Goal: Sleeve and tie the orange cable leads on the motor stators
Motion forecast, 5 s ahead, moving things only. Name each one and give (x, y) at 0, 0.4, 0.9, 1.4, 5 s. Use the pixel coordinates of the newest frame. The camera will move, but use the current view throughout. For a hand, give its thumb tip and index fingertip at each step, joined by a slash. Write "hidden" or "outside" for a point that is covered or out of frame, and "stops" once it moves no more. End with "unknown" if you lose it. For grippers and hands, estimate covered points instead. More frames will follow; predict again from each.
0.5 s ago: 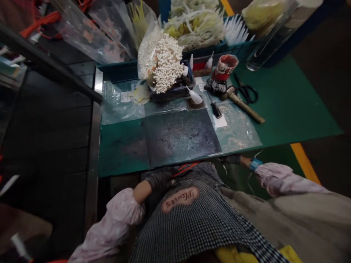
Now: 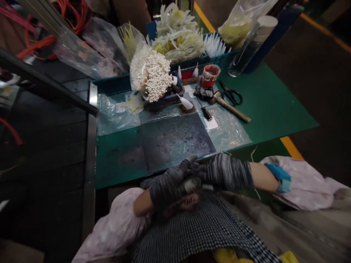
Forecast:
orange cable with stripped leads: (172, 182) (157, 193) (172, 151) stops
right hand: (203, 184)/(199, 169) (162, 182)/(159, 183) (163, 162)/(137, 159) (150, 169)/(139, 164) unknown

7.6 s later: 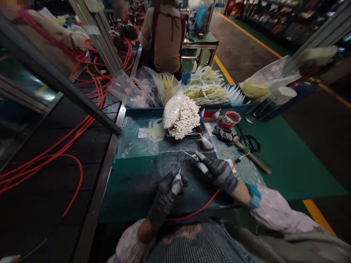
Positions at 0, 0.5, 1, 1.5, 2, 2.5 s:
thin metal needle: (188, 154) (204, 140) (202, 144) (199, 149) (197, 154) (176, 179)
left hand: (181, 179)/(183, 177) (180, 181)/(181, 178) (177, 182)/(178, 178) (172, 183)/(175, 178) (173, 180)/(175, 179) (174, 181)/(178, 179)
right hand: (200, 177)/(194, 161) (215, 166)/(210, 152) (229, 137)/(228, 132) (219, 133)/(224, 130) (206, 164)/(201, 158) (187, 182)/(176, 178)

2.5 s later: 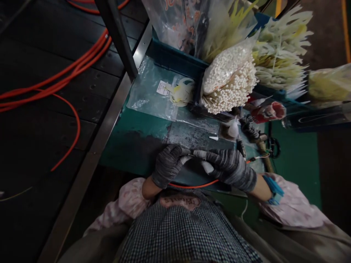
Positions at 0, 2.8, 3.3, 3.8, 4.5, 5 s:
left hand: (185, 154)/(189, 154) (186, 152)/(191, 149) (184, 153)/(187, 151) (179, 152)/(182, 152) (182, 154)/(182, 146) (184, 153)/(185, 148)

